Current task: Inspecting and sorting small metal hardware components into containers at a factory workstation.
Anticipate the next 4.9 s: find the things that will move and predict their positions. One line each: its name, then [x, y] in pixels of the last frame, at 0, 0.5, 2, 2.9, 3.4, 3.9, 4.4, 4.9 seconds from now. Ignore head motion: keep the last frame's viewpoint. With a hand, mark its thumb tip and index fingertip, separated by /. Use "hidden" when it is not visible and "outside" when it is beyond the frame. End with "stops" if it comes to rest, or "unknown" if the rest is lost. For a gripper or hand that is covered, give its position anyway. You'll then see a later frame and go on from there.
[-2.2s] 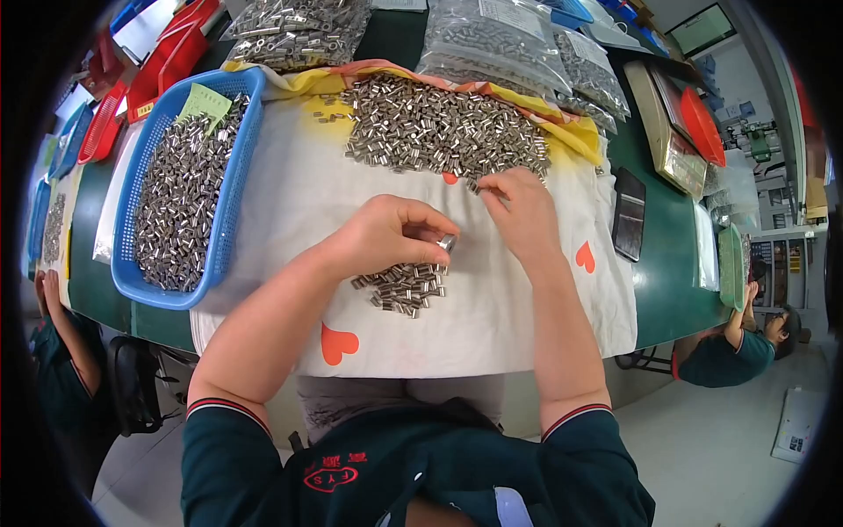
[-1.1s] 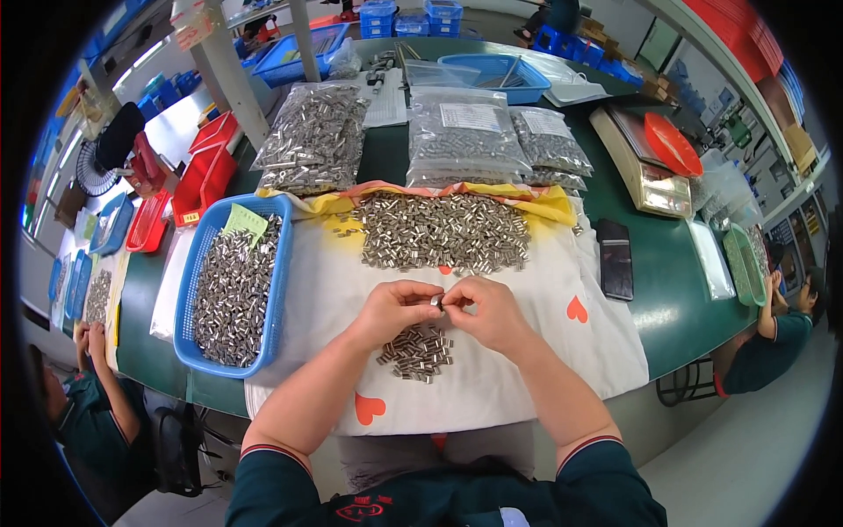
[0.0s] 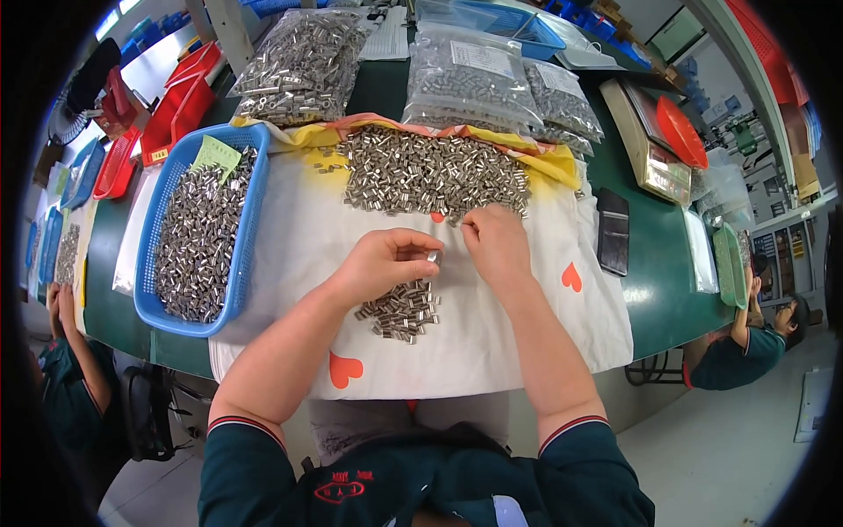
round metal ring gauge: [432, 257] [431, 250] [432, 248] [435, 256] [423, 247] [431, 250] [416, 266] [398, 262]
small metal sleeve: [456, 221] [436, 251] hidden hidden hidden hidden hidden hidden
left hand: [432, 266]/[438, 246] [429, 262]/[434, 239] [432, 261]/[438, 240] [435, 268]/[439, 251] [425, 259]/[431, 235] [430, 260]/[437, 240] [413, 277]/[423, 253] [394, 274]/[404, 246]
right hand: [471, 227]/[472, 222] [448, 258]/[445, 252] [447, 259]/[447, 252] [469, 233]/[466, 229] [441, 257]/[440, 249] [445, 254]/[448, 247] [439, 252]/[445, 242] [420, 249]/[427, 240]

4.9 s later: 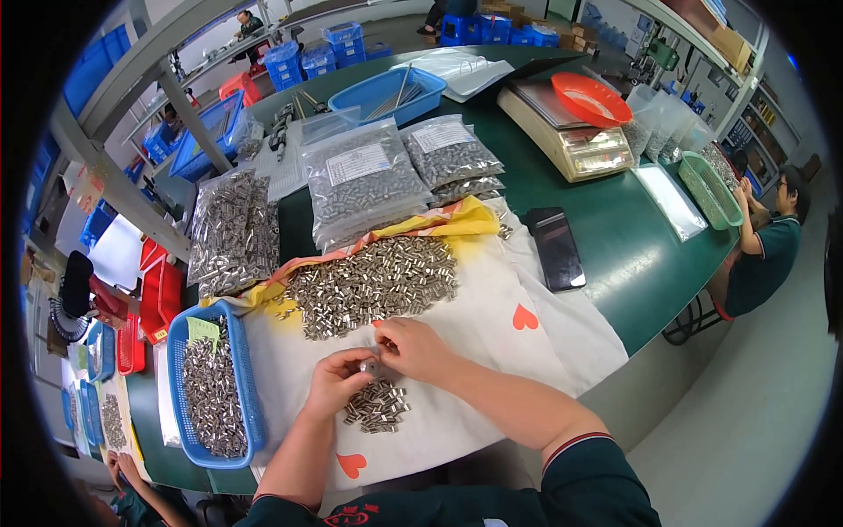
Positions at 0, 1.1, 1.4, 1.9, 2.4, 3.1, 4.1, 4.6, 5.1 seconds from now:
round metal ring gauge: [369, 366] [391, 364] [378, 342] [385, 347] [390, 356] [402, 360] [389, 349] stops
small metal sleeve: hidden hidden [386, 317] [387, 347] [391, 357] hidden hidden hidden hidden
left hand: [369, 377]/[369, 352] [396, 376]/[391, 359] [381, 354]/[379, 335] [388, 358]/[387, 332] [395, 366]/[393, 345] [403, 376]/[404, 354] [392, 358]/[389, 339] stops
right hand: [382, 349]/[384, 340] [389, 336]/[390, 330] [395, 317]/[391, 310] [397, 351]/[391, 345] [406, 356]/[401, 351] [428, 318]/[431, 315] [401, 354]/[400, 351] [402, 357]/[400, 352] [400, 354]/[400, 345]

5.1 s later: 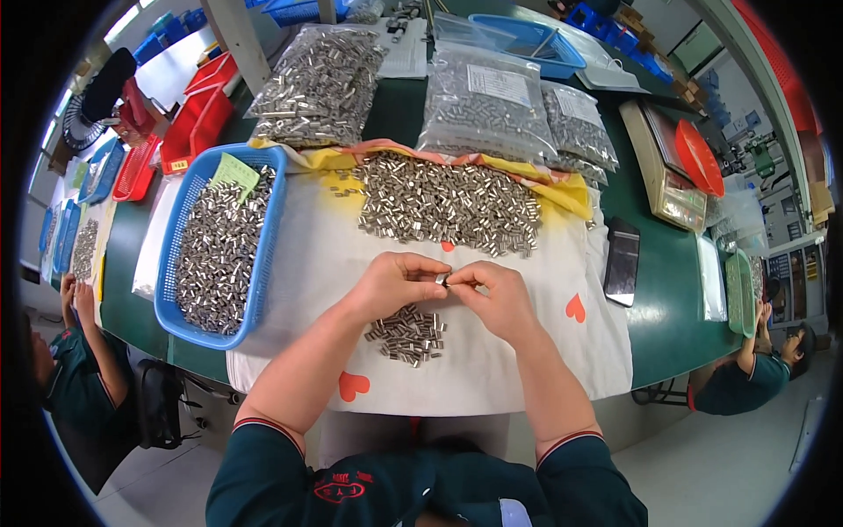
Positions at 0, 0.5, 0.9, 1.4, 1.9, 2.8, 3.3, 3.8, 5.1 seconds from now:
round metal ring gauge: [441, 279] [450, 299] [444, 286] [447, 278] [446, 279] [446, 299] [448, 304] [446, 282] [446, 278]
small metal sleeve: hidden hidden [482, 259] [453, 280] [452, 281] hidden hidden hidden hidden
small metal sleeve: hidden hidden hidden hidden hidden hidden [478, 253] [451, 284] hidden
left hand: [441, 291]/[445, 272] [447, 311]/[452, 292] [443, 302]/[452, 280] [447, 292]/[452, 264] [446, 293]/[449, 270] [443, 311]/[454, 289] [444, 313]/[451, 292] [446, 294]/[450, 273] [445, 287]/[449, 265]
right hand: [455, 289]/[458, 280] [487, 253]/[488, 248] [490, 264]/[487, 260] [463, 283]/[461, 276] [462, 290]/[463, 285] [498, 254]/[499, 248] [487, 257]/[486, 252] [460, 290]/[460, 284] [464, 285]/[465, 279]

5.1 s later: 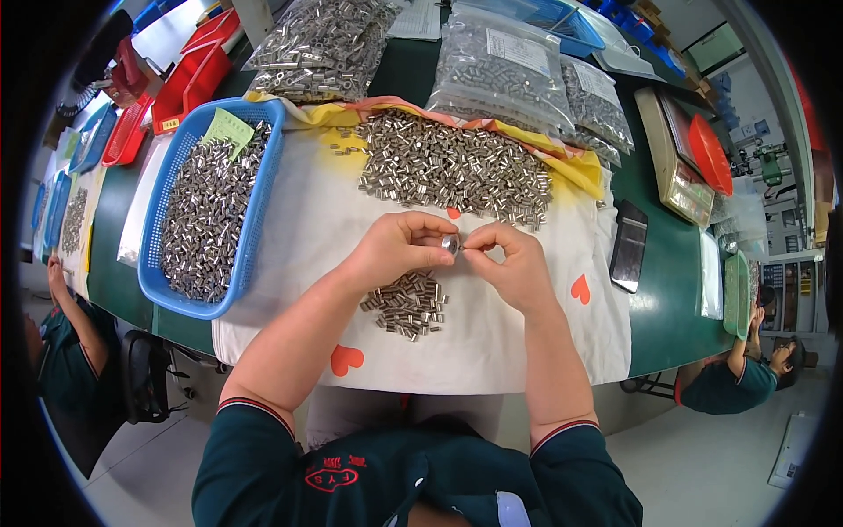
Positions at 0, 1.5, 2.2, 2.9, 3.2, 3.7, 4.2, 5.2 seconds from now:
round metal ring gauge: [450, 245] [451, 247] [452, 260] [450, 247] [449, 241] [452, 257] [451, 246] [452, 272]
left hand: [449, 254]/[454, 231] [449, 261]/[455, 239] [450, 271]/[456, 248] [449, 262]/[456, 241] [444, 254]/[453, 230] [452, 267]/[458, 244] [450, 264]/[457, 243] [452, 287]/[459, 264]
right hand: [469, 254]/[471, 247] [478, 246]/[473, 237] [466, 259]/[470, 250] [476, 239]/[475, 231] [465, 253]/[465, 247] [469, 260]/[471, 253] [472, 235]/[474, 228] [462, 217]/[471, 218]

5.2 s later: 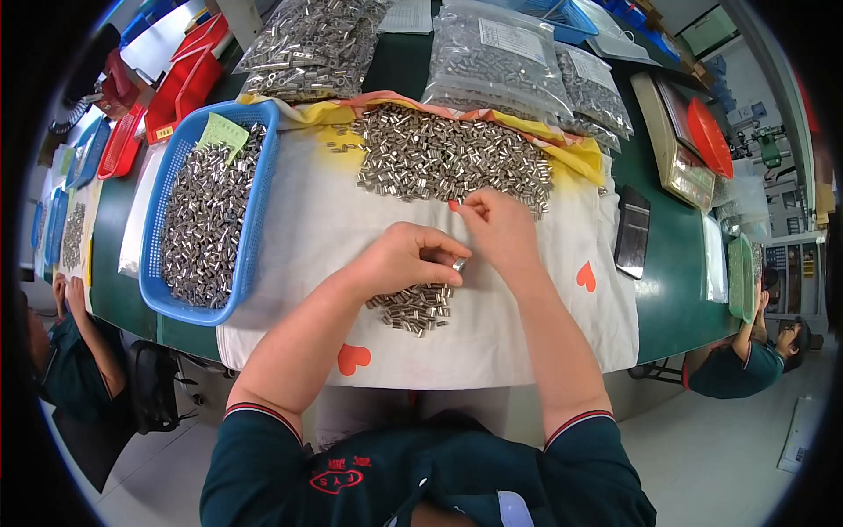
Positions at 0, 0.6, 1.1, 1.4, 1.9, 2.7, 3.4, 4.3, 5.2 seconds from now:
round metal ring gauge: [458, 265] [453, 237] [452, 232] [453, 234] [452, 235] [450, 230] [451, 239] [459, 265] [455, 239]
small metal sleeve: hidden hidden [476, 225] [460, 238] [458, 238] hidden hidden hidden hidden
left hand: [459, 280]/[465, 256] [452, 246]/[459, 224] [448, 243]/[455, 219] [450, 247]/[457, 223] [452, 249]/[456, 228] [449, 245]/[456, 220] [449, 251]/[452, 229] [456, 278]/[465, 256] [454, 250]/[461, 229]
right hand: [466, 209]/[475, 210] [481, 239]/[481, 232] [482, 236]/[483, 228] [471, 246]/[468, 238] [470, 249]/[471, 239] [475, 235]/[474, 230] [468, 249]/[469, 244] [506, 225]/[506, 223] [491, 231]/[493, 228]

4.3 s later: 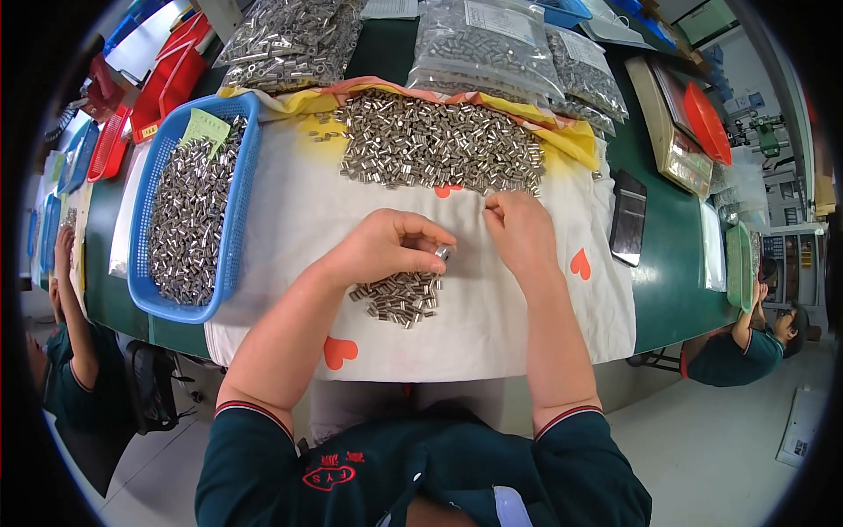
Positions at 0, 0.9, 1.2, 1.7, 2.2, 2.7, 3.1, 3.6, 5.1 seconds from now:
round metal ring gauge: [443, 253] [437, 227] [438, 223] [441, 244] [437, 223] [436, 221] [444, 233] [449, 266] [441, 246]
small metal sleeve: hidden [468, 210] [444, 225] hidden hidden hidden hidden hidden hidden
small metal sleeve: hidden hidden hidden hidden [462, 217] [441, 225] hidden hidden hidden
left hand: [440, 267]/[449, 243] [436, 238]/[444, 216] [436, 236]/[440, 212] [437, 258]/[445, 232] [435, 236]/[442, 212] [437, 236]/[439, 212] [439, 249]/[445, 225] [442, 280]/[451, 256] [439, 259]/[447, 233]
right hand: [492, 210]/[493, 208] [476, 217]/[478, 214] [451, 236]/[450, 226] [465, 231]/[466, 222] [471, 225]/[470, 219] [457, 233]/[454, 226] [452, 244]/[458, 230] [479, 197]/[482, 191] [452, 248]/[461, 238]

